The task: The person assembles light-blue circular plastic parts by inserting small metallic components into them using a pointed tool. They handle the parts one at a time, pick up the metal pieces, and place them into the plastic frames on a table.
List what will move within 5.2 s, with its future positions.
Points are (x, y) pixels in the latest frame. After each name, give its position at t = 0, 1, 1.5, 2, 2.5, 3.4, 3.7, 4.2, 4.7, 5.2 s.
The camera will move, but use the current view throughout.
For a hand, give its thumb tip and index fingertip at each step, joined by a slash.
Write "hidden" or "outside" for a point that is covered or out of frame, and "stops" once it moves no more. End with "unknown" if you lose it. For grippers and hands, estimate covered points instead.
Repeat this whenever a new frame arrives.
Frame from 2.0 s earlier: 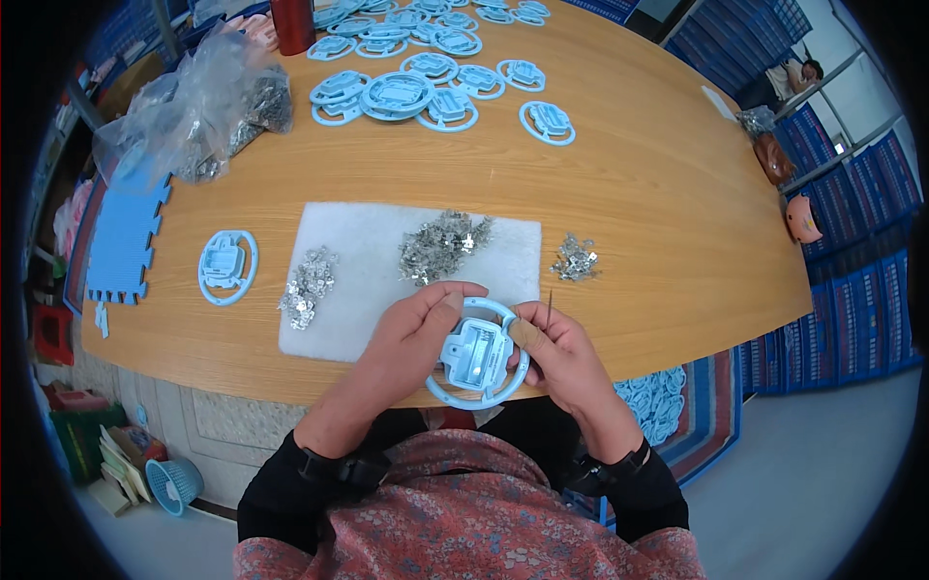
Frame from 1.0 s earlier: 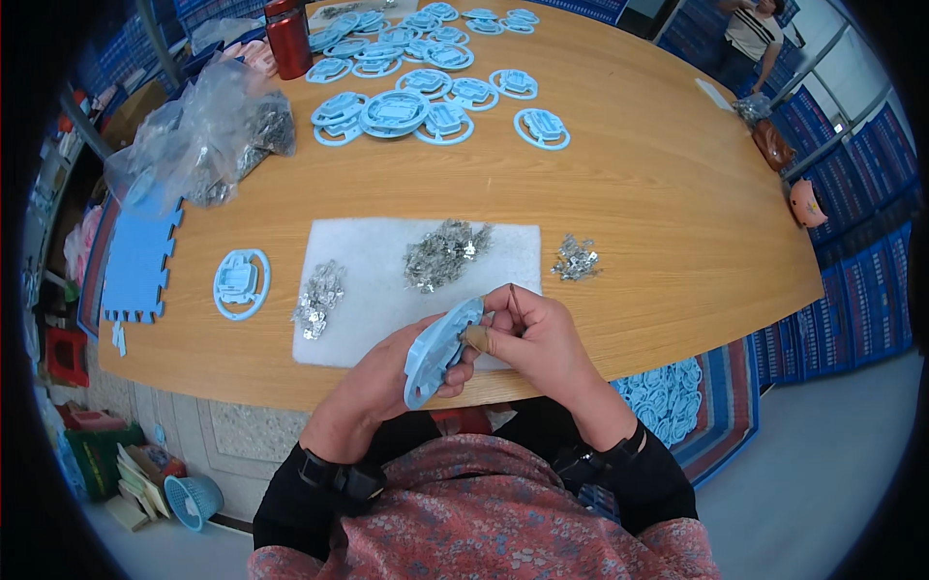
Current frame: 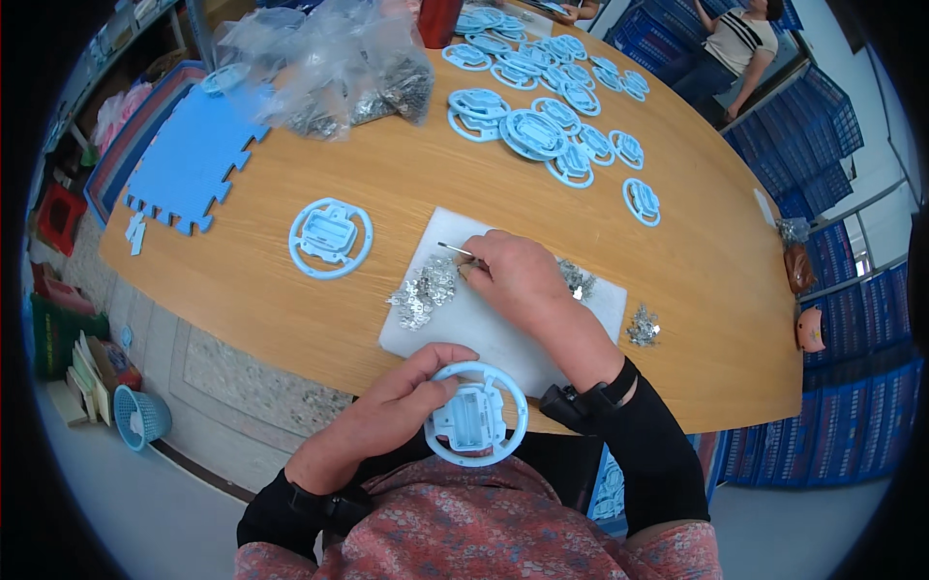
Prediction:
light-blue round plastic frame: (475, 415) (500, 374) (499, 375) (501, 373) (500, 376) (550, 401) (517, 386) (519, 376) (545, 384) (550, 383)
thin pointed metal tool: (463, 252) (527, 351) (527, 363) hidden hidden (583, 353) (568, 367) (598, 375) (626, 382) (638, 401)
left hand: (454, 385)/(474, 361) (491, 335)/(501, 320) (490, 333)/(500, 323) (487, 333)/(499, 324) (490, 336)/(501, 328) (528, 369)/(548, 345) (519, 372)/(550, 358) (538, 363)/(545, 353) (571, 370)/(597, 361) (560, 365)/(572, 351)
right hand: (473, 270)/(474, 262) (528, 367)/(533, 351) (531, 382)/(526, 352) (545, 377)/(531, 354) (545, 379)/(530, 359) (583, 372)/(566, 366) (553, 393)/(550, 386) (579, 372)/(562, 363) (611, 387)/(592, 391) (624, 408)/(618, 393)

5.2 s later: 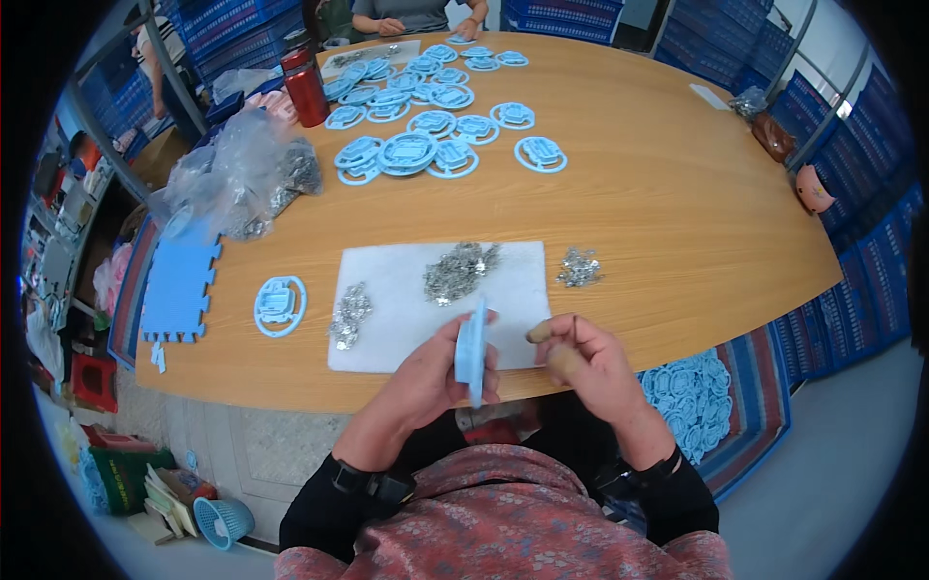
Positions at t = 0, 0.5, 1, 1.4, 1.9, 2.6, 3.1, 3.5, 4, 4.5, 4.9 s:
light-blue round plastic frame: (473, 352) (498, 377) (486, 368) (500, 371) (503, 377) (524, 393) (509, 400) (508, 383) (498, 352) stops
thin pointed metal tool: (560, 339) (552, 368) (627, 271) (610, 282) (612, 272) (591, 316) (577, 322) (576, 314) (570, 338) (541, 338) (539, 337)
small metal contact piece: hidden hidden hidden hidden hidden (558, 326) (540, 336) (532, 325) (533, 338) (516, 336) (517, 336)
left hand: (467, 332)/(492, 317) (497, 360)/(503, 336) (486, 339)/(495, 333) (506, 334)/(513, 338) (510, 336)/(516, 343) (538, 329)/(549, 344) (532, 335)/(539, 348) (523, 331)/(527, 336) (487, 319)/(497, 313) (490, 323)/(488, 315) (506, 329)/(488, 315)
right hand: (543, 351)/(536, 339) (527, 379)/(517, 375) (617, 279)/(617, 274) (601, 286)/(602, 274) (597, 282)/(601, 272) (566, 327)/(563, 320) (550, 338)/(544, 327) (550, 330)/(547, 323) (547, 346)/(548, 335) (532, 343)/(534, 335) (531, 345)/(536, 337)

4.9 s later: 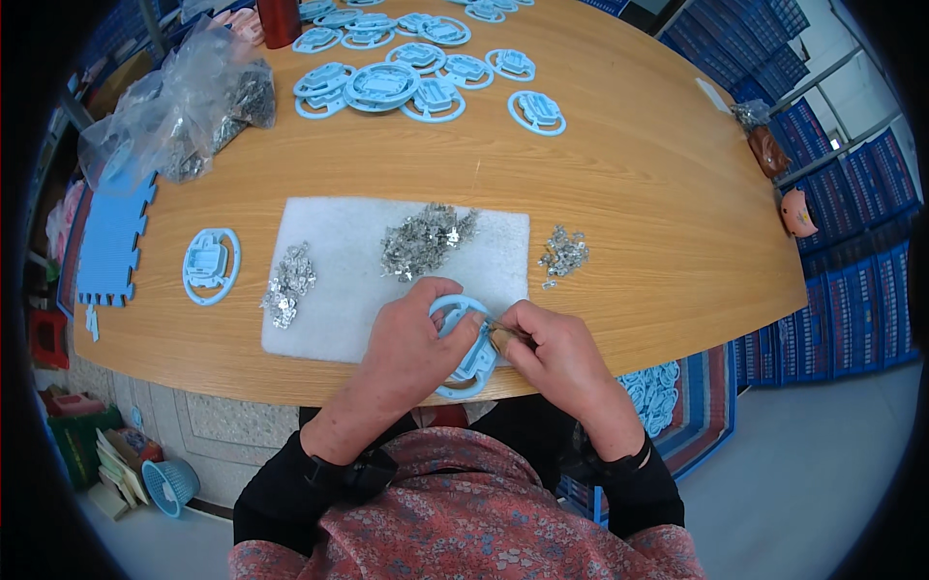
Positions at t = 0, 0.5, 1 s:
left hand: (474, 319)/(452, 297) (467, 312)/(454, 296) (452, 305)/(453, 294)

